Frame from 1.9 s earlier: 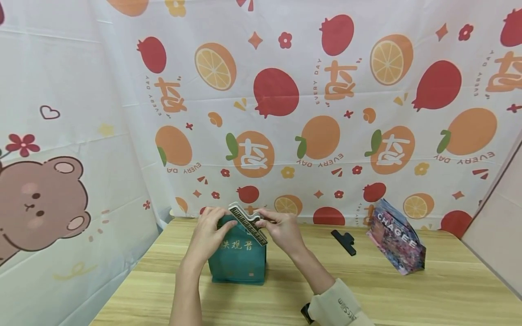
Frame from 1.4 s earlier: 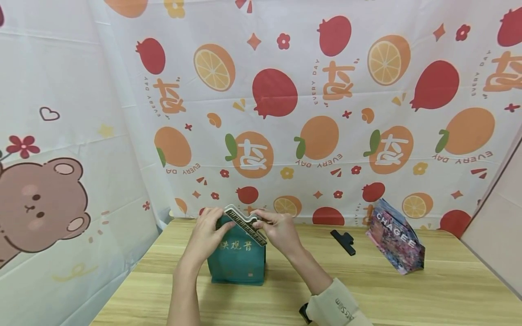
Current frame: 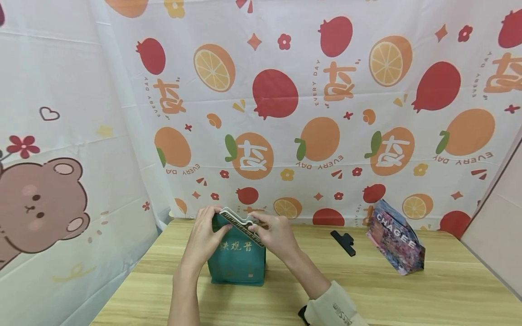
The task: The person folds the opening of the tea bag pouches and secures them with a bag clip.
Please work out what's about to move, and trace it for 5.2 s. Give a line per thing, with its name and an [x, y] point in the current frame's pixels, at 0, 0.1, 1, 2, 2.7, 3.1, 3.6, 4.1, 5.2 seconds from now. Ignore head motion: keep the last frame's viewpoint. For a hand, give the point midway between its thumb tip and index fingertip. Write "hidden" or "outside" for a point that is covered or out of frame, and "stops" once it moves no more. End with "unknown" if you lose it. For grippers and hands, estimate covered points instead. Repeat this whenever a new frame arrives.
left hand: [213, 221] [213, 220] [203, 240] [202, 240] [203, 236] [203, 234] [199, 257] [235, 275] [297, 257]
right hand: [233, 222] [234, 223] [240, 250] [239, 250] [242, 244] [242, 243] [254, 240] [285, 238] [401, 232]

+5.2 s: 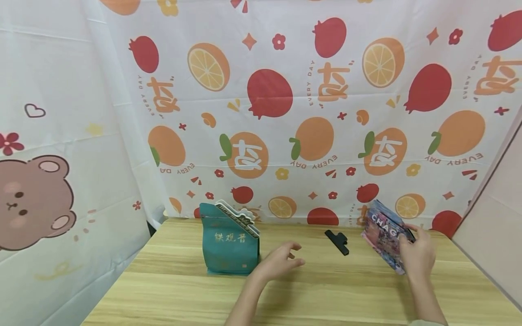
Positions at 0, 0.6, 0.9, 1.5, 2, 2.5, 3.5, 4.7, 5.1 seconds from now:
multicolored CHAGEE pouch: [388, 236] [390, 238] [390, 241] [388, 249] [387, 254] [388, 254] [385, 260] [369, 260] [357, 258]
left hand: [290, 257] [304, 255] [306, 256] [321, 259] [340, 250] [348, 249] [344, 246] [329, 241] [319, 241]
right hand: [393, 232] [401, 242] [402, 244] [400, 249] [398, 253] [398, 259] [395, 261] [377, 259] [365, 258]

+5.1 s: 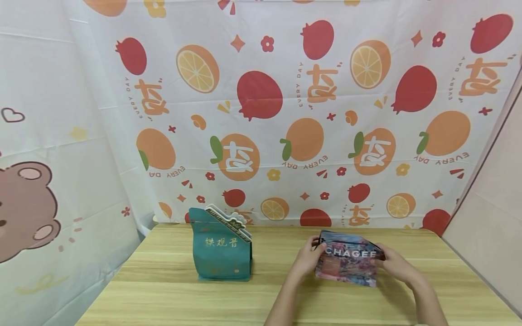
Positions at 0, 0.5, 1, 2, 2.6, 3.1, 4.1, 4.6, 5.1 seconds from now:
multicolored CHAGEE pouch: [348, 258] [341, 258] [336, 256] [322, 255] [315, 254] [311, 255] stops
left hand: [311, 242] [304, 242] [298, 241] [284, 239] [276, 239] [273, 239] [280, 229] [316, 236] [319, 241]
right hand: [357, 258] [350, 256] [345, 254] [330, 252] [324, 251] [320, 250] [315, 242] stops

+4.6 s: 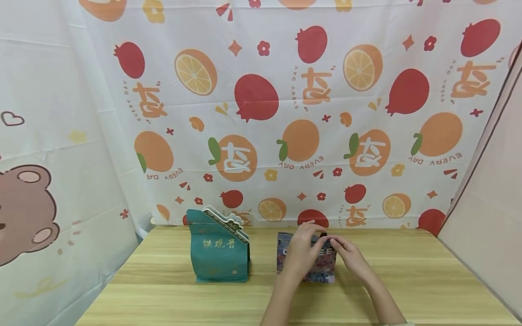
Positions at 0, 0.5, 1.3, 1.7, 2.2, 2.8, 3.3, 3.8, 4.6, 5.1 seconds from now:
right hand: [315, 239] [314, 241] [313, 245] [313, 247] [314, 247] [316, 249] stops

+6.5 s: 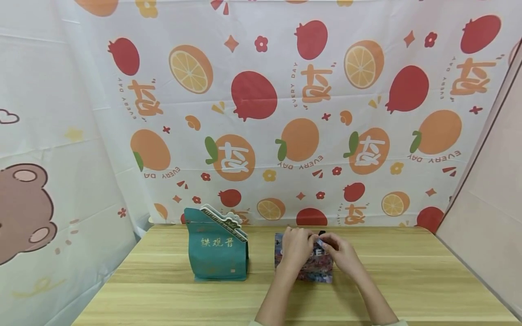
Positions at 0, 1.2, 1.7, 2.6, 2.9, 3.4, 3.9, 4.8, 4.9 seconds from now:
right hand: [307, 242] [311, 248] stops

